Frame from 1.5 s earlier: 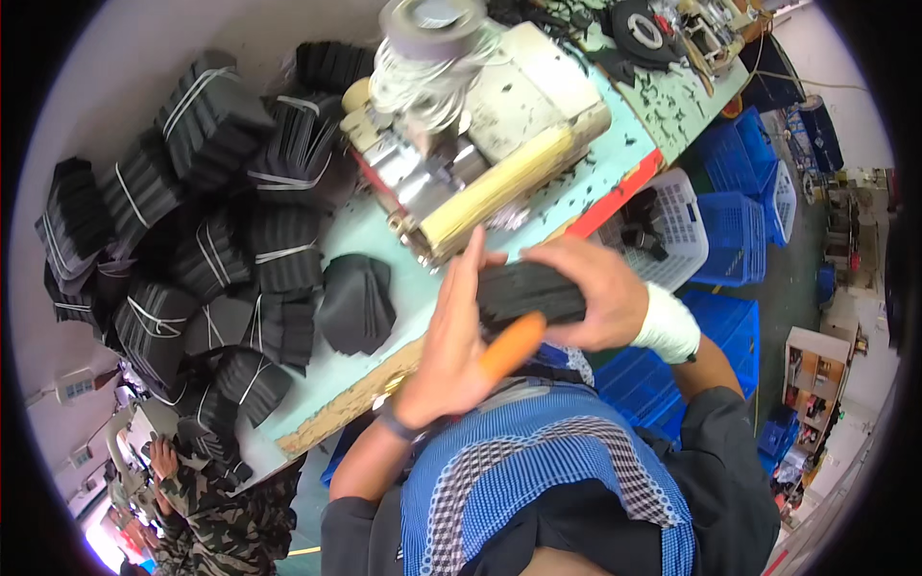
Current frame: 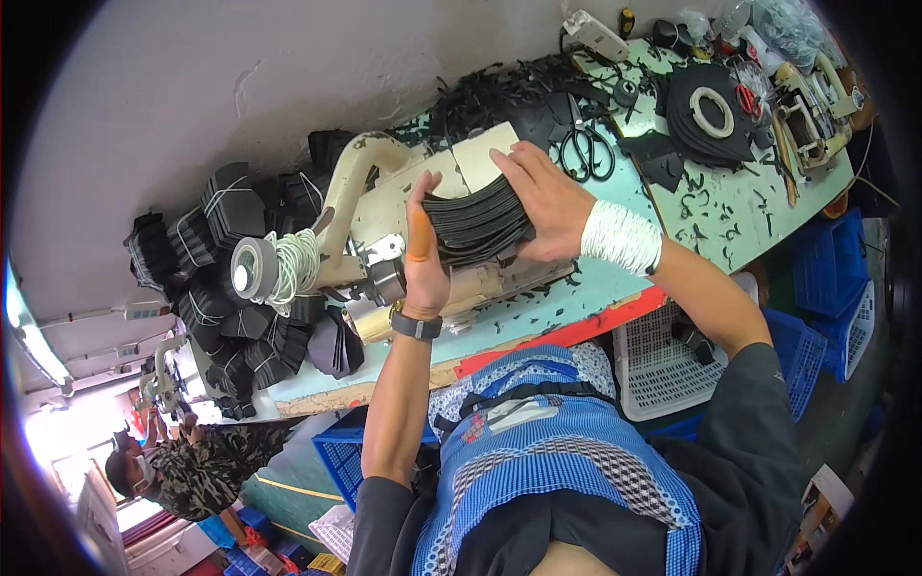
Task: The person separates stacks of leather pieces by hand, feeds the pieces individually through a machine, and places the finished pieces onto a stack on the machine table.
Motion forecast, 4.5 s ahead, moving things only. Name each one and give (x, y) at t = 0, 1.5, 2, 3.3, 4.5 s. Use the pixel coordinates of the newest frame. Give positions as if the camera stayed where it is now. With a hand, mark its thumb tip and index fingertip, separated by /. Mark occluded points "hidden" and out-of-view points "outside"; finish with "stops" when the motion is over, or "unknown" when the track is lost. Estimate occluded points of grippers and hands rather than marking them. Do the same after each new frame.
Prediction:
stack of black leather pieces: (477, 223) (358, 437) (372, 377) (385, 348) (384, 347)
left hand: (422, 207)/(428, 172) (337, 463)/(369, 414) (363, 353)/(371, 339) (355, 319)/(368, 322) (349, 320)/(362, 325)
right hand: (519, 238)/(500, 151) (385, 448)/(380, 420) (385, 386)/(386, 367) (401, 359)/(403, 351) (402, 356)/(405, 346)

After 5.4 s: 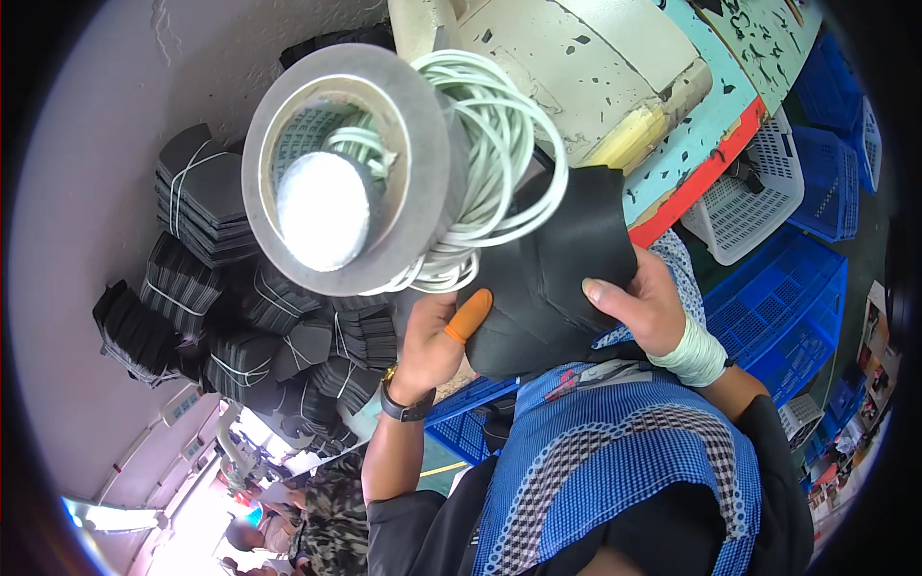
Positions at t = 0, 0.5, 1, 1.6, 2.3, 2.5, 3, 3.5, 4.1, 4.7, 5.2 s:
stack of black leather pieces: (545, 281) (541, 316) (563, 314) (544, 312) (540, 287) (543, 295) (544, 280) (549, 262) (548, 264) (545, 271) (538, 328)
left hand: (484, 298)/(496, 283) (504, 316)/(511, 294) (533, 304)/(536, 286) (512, 299)/(517, 267) (478, 269)/(488, 261) (472, 272)/(488, 265) (460, 256)/(481, 261) (472, 261)/(475, 262) (471, 270)/(482, 257) (479, 279)/(488, 301) (503, 296)/(508, 290)
right hand: (590, 286)/(575, 264) (616, 221)/(619, 153) (679, 2)/outside (578, 313)/(568, 302) (581, 280)/(564, 274) (584, 281)/(568, 271) (587, 275)/(572, 257) (590, 272)/(575, 245) (590, 274)/(576, 239) (590, 275)/(575, 242) (733, 41)/(694, 2)

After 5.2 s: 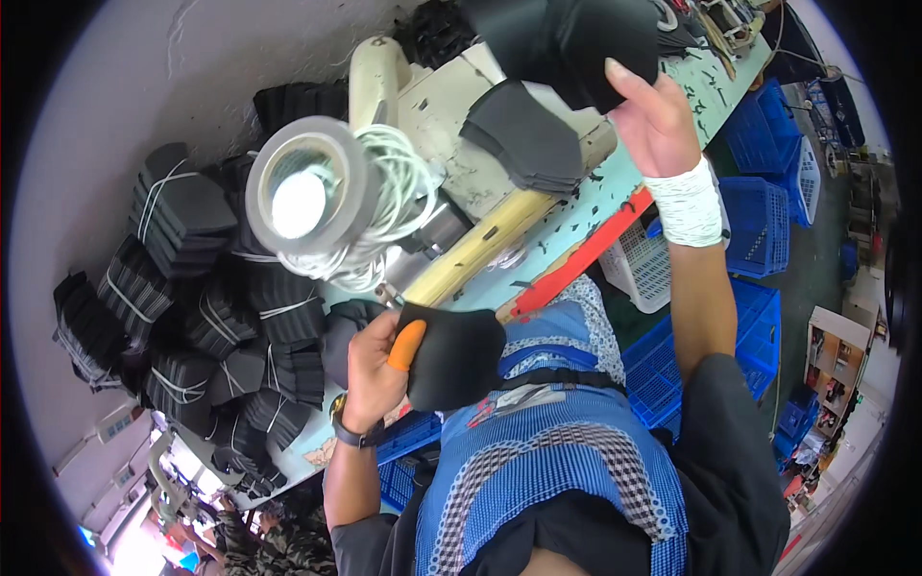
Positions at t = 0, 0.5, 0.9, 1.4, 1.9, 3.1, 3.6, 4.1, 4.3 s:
stack of black leather pieces: (452, 356) (475, 312) (462, 314) (466, 310) (477, 296) (494, 273) (500, 300) (523, 107) (515, 109)
left hand: (420, 326)/(425, 323) (409, 318)/(418, 291) (399, 305)/(412, 308) (399, 306)/(417, 308) (404, 313)/(413, 306) (403, 294)/(425, 302) (506, 329)/(510, 296) (539, 343)/(522, 311) (542, 252)/(527, 200)
right hand: (622, 99)/(596, 70) (526, 316)/(499, 289) (504, 323)/(489, 299) (510, 318)/(496, 290) (510, 315)/(503, 272) (515, 309)/(516, 258) (523, 355)/(549, 266) (546, 192)/(532, 137) (551, 171)/(531, 131)

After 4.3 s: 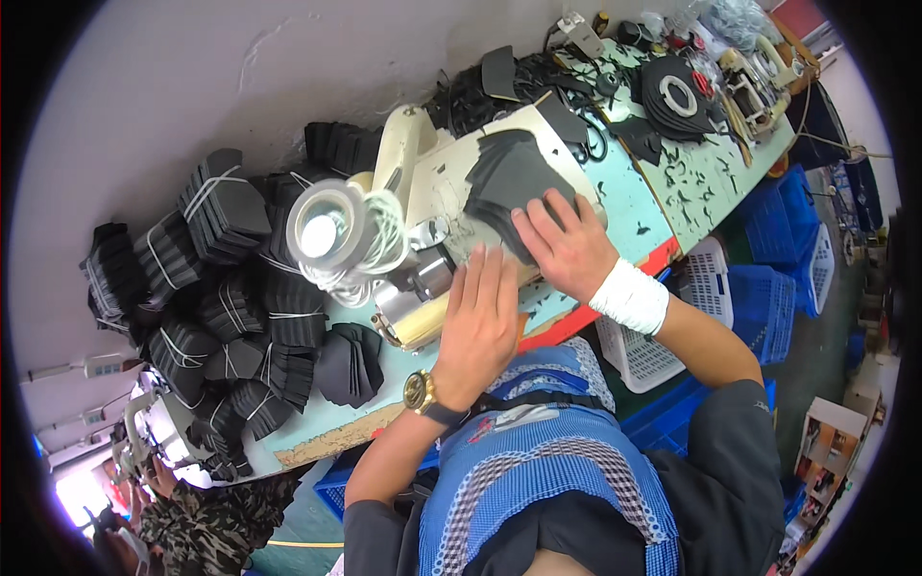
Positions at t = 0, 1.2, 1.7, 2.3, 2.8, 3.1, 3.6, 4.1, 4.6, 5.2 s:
stack of black leather pieces: (516, 184) (507, 388) (435, 440) (416, 427) (434, 368) (434, 363) (437, 364) (436, 370) (443, 371) (444, 366)
left hand: (520, 313)/(511, 265) (431, 376)/(499, 310) (383, 433)/(464, 374) (354, 443)/(433, 377) (394, 351)/(415, 334) (395, 338)/(413, 336) (380, 329)/(400, 331) (382, 325)/(406, 324) (386, 331)/(408, 332) (386, 330)/(406, 324)
right hand: (539, 243)/(526, 206) (557, 380)/(504, 379) (468, 463)/(427, 427) (465, 435)/(433, 408) (460, 376)/(461, 366) (451, 350)/(452, 350) (472, 340)/(472, 340) (473, 340)/(472, 332) (478, 338)/(475, 329) (477, 338)/(474, 325)

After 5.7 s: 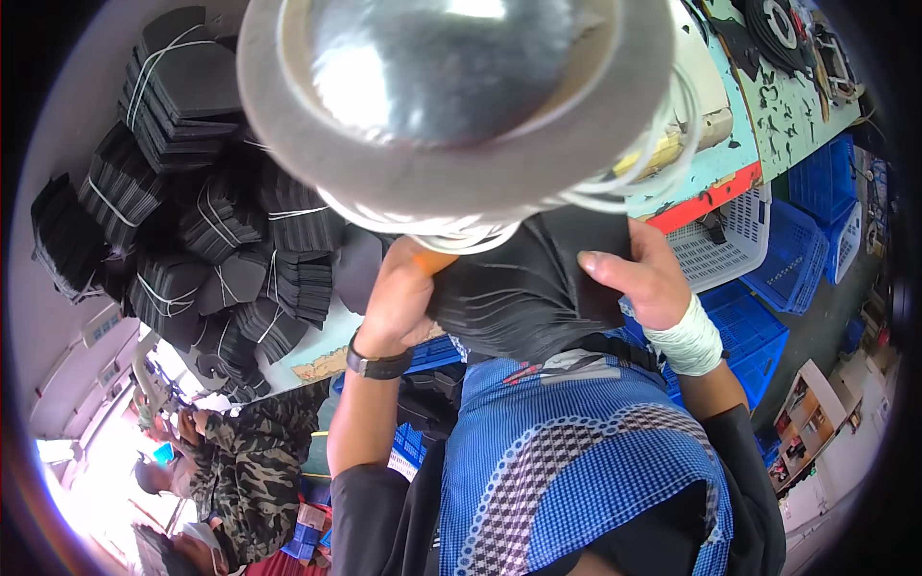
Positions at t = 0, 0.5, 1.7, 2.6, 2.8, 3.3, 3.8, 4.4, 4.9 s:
stack of black leather pieces: (529, 284) (526, 289) (556, 381) (567, 357) (563, 340) (531, 291) (542, 267) (532, 269) (525, 303)
left hand: (444, 224)/(476, 225) (447, 233)/(474, 230) (522, 438)/(553, 346) (547, 391)/(556, 331) (546, 370)/(548, 315) (486, 308)/(499, 243) (447, 234)/(463, 220) (435, 232)/(459, 227) (481, 268)/(494, 252)
right hand: (587, 260)/(572, 235) (586, 266)/(570, 241) (548, 217)/(552, 227) (546, 211)/(546, 187) (547, 214)/(548, 221) (573, 318)/(545, 274) (581, 255)/(566, 239) (578, 253)/(569, 243) (707, 141)/(704, 89)

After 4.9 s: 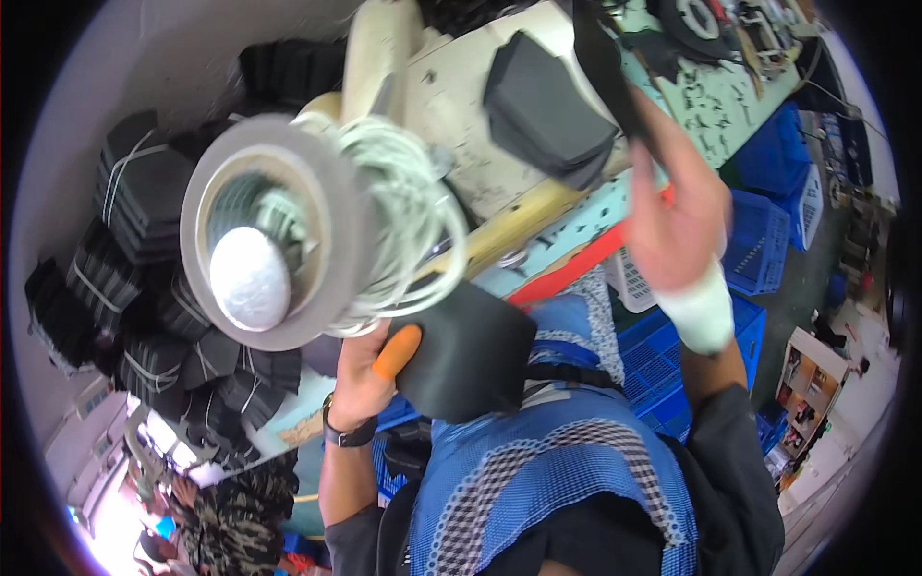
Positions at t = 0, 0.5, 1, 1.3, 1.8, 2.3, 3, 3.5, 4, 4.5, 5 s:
stack of black leather pieces: (464, 353) (483, 372) (470, 348) (451, 321) (472, 297) (483, 295) (474, 283) (473, 299) (482, 302) (472, 303) (620, 68)
single black leather piece: (605, 69) (564, 159) hidden hidden hidden hidden hidden hidden hidden hidden hidden
left hand: (417, 329)/(431, 311) (448, 354)/(459, 330) (409, 348)/(429, 327) (394, 310)/(413, 318) (385, 302)/(400, 289) (393, 297)/(408, 288) (379, 298)/(401, 304) (392, 315)/(400, 293) (396, 299)/(413, 296) (387, 301)/(407, 305) (402, 320)/(414, 327)
right hand: (606, 173)/(597, 122) (587, 197)/(596, 190) (512, 379)/(483, 341) (482, 319)/(470, 305) (506, 307)/(498, 288) (513, 300)/(507, 279) (504, 297)/(498, 271) (511, 290)/(503, 259) (514, 284)/(507, 253) (503, 284)/(498, 251) (694, 136)/(660, 76)

